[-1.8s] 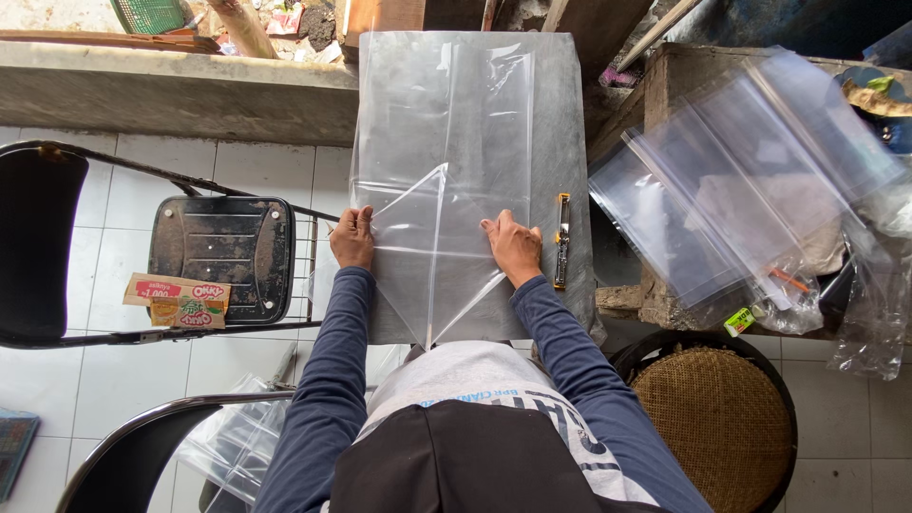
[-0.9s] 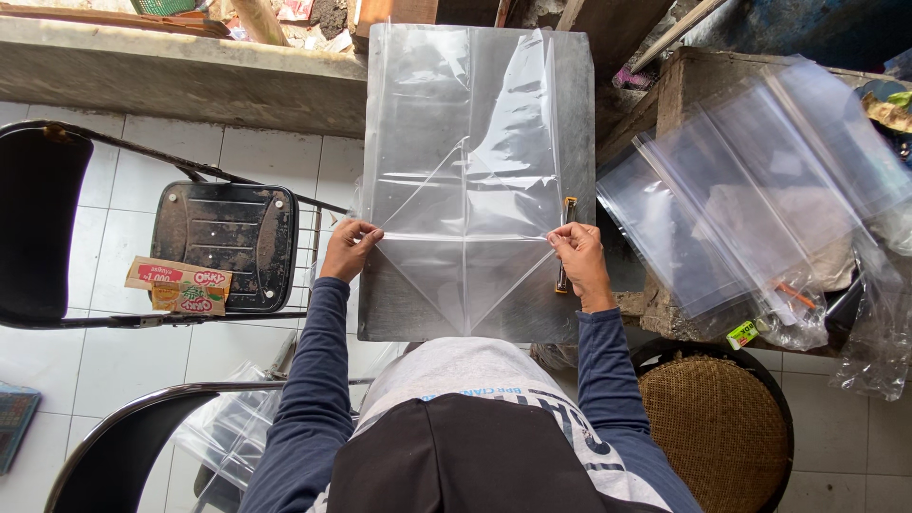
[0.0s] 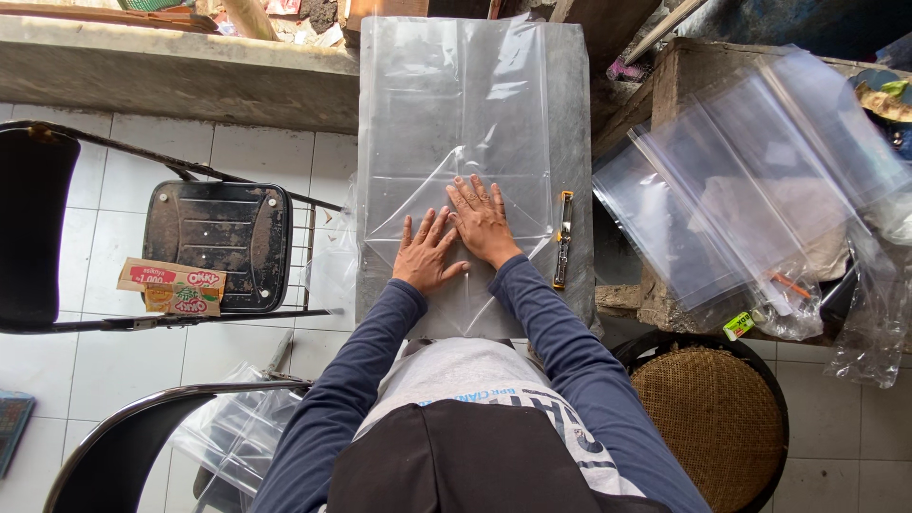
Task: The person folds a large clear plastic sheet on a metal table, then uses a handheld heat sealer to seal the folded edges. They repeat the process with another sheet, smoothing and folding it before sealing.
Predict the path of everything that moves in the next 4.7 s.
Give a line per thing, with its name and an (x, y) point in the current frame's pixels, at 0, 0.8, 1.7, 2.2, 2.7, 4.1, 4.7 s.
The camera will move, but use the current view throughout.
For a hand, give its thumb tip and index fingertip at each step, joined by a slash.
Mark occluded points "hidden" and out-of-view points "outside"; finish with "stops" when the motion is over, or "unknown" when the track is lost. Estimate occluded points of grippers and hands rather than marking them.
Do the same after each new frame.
left hand: (470, 266)/(457, 222) (475, 341)/(475, 266) (446, 301)/(447, 268) (431, 277)/(433, 274) (438, 255)/(417, 260) (459, 285)/(431, 278) (447, 271)/(443, 273)
right hand: (450, 215)/(451, 186) (439, 175)/(462, 137) (478, 327)/(457, 278) (473, 276)/(473, 267) (479, 271)/(492, 280) (477, 284)/(484, 276) (484, 289)/(465, 265)

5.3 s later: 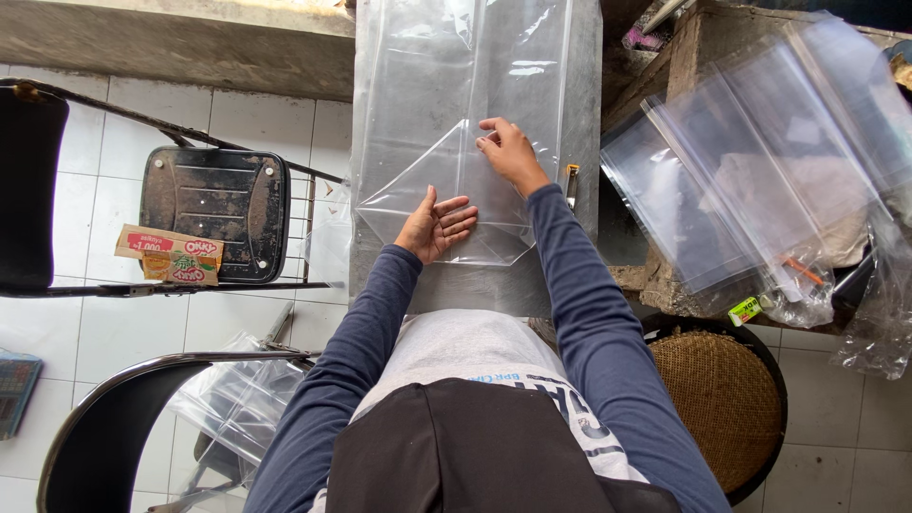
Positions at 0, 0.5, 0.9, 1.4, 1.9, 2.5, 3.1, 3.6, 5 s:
left hand: (429, 188)/(467, 200) (407, 178)/(457, 185) (435, 192)/(460, 202) (445, 204)/(451, 202) (388, 183)/(429, 197) (458, 236)/(453, 232) (457, 231)/(451, 222) (400, 179)/(420, 187) (457, 241)/(458, 240)
right hand: (480, 143)/(482, 128) (457, 156)/(459, 148) (456, 232)/(462, 217) (506, 187)/(503, 187) (470, 218)/(469, 215) (461, 211)/(463, 205) (463, 227)/(461, 225) (466, 227)/(465, 226) (479, 219)/(480, 222)

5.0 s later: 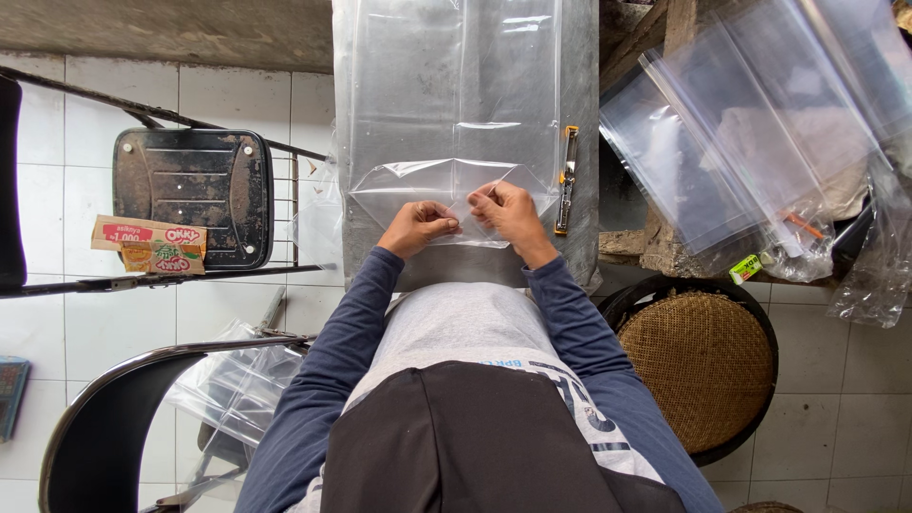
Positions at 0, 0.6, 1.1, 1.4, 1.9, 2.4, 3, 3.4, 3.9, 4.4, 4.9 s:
metal stapler with yellow ends: (566, 181) (567, 179) (589, 192) (579, 197) (577, 210) (575, 212) (543, 223) (503, 219) (502, 213) (477, 223) (475, 229)
right hand: (475, 197)/(476, 199) (556, 206)/(577, 203) (606, 219)/(616, 215) (578, 200)/(592, 189) (584, 224)/(596, 213) (570, 225)/(556, 212) (522, 231)/(537, 226) (507, 219)/(512, 212) (510, 213)/(512, 205) (480, 231)/(479, 215) (474, 256)/(466, 221)

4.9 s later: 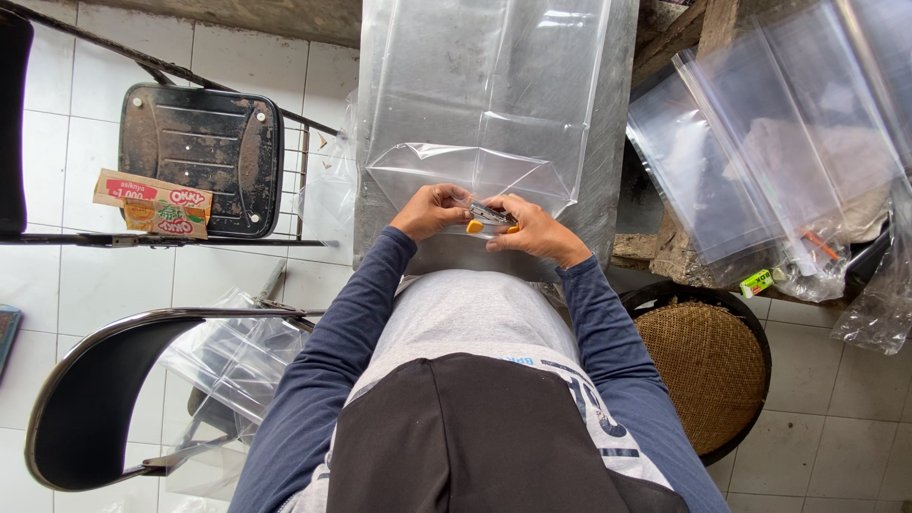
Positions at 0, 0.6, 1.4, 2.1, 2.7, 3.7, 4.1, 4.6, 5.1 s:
left hand: (469, 213)/(471, 202) (469, 212)/(469, 201) (467, 208)/(468, 204) (462, 198)/(466, 200) (470, 209)/(472, 205) (463, 187)/(476, 201) (472, 202)/(475, 208) (466, 200)/(479, 204) (473, 207)/(476, 206)
right hand: (488, 248)/(483, 211) (485, 215)/(483, 206) (482, 216)/(481, 208) (473, 212)/(475, 210) (491, 225)/(490, 214) (489, 210)/(486, 204) (484, 211)/(484, 211) (491, 237)/(492, 223) (492, 241)/(492, 226)

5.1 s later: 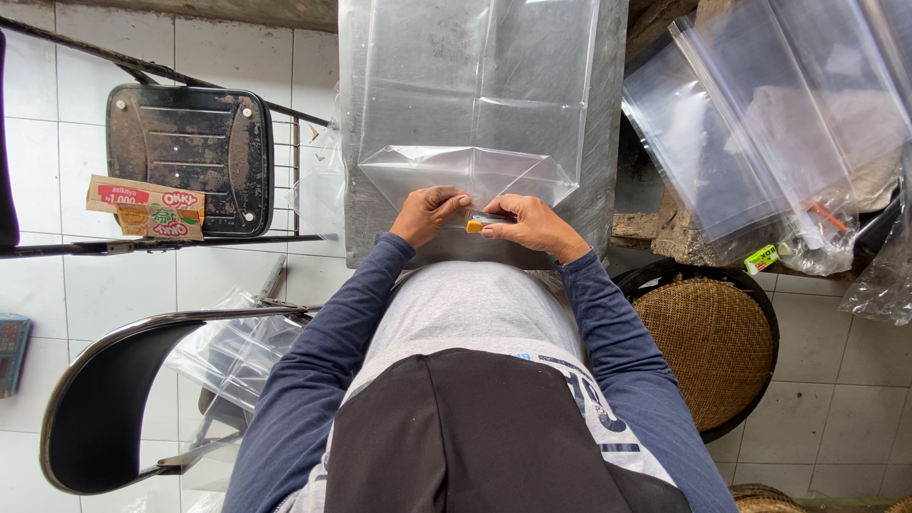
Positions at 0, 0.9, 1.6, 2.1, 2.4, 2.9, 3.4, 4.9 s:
metal stapler with yellow ends: (489, 221) (486, 224) (538, 259) (530, 225) (504, 222) (494, 225) (485, 224) (503, 239)
left hand: (464, 200)/(468, 199) (463, 208)/(468, 207) (461, 203)/(462, 204) (461, 206)/(463, 209) (459, 215)/(458, 215) (461, 219)/(458, 214) (463, 222)/(465, 210) (486, 237)/(489, 225)
right hand: (485, 234)/(485, 219) (483, 236)/(483, 219) (548, 274)/(533, 253) (526, 237)/(530, 219) (498, 232)/(499, 219) (488, 235)/(493, 220) (481, 231)/(487, 222) (495, 249)/(506, 238)

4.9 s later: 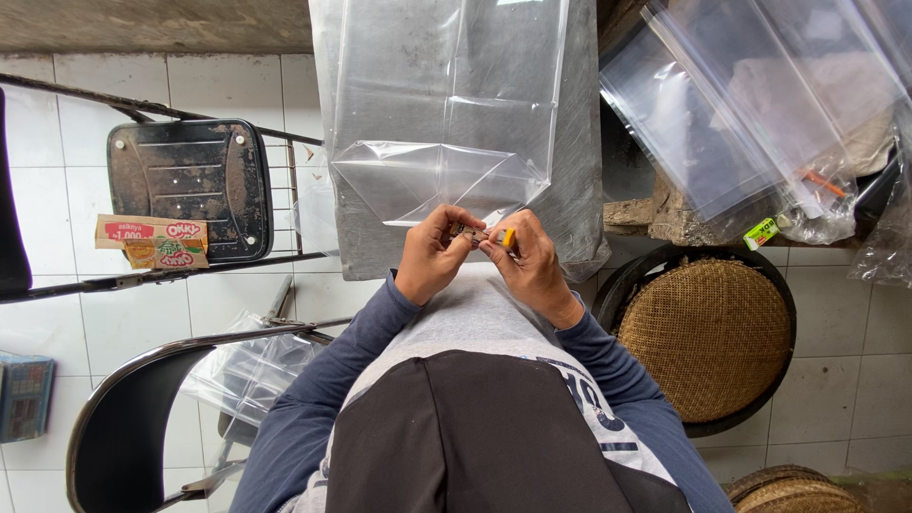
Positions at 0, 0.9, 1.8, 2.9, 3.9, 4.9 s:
metal stapler with yellow ends: (487, 237) (482, 233) (435, 243) (463, 232) (451, 221) (450, 219)
small green staple box: (761, 232) (761, 232) (755, 230) (583, 197) (500, 209) (500, 214)
left hand: (471, 236)/(472, 224) (463, 216)/(486, 213) (433, 189)/(457, 215) (496, 205)/(496, 205) (482, 196)/(478, 190) (483, 197)/(479, 194)
right hand: (479, 247)/(489, 234) (469, 266)/(485, 250) (767, 231)/(782, 234) (579, 217)/(592, 206) (507, 237)/(515, 215) (508, 223)/(512, 207)

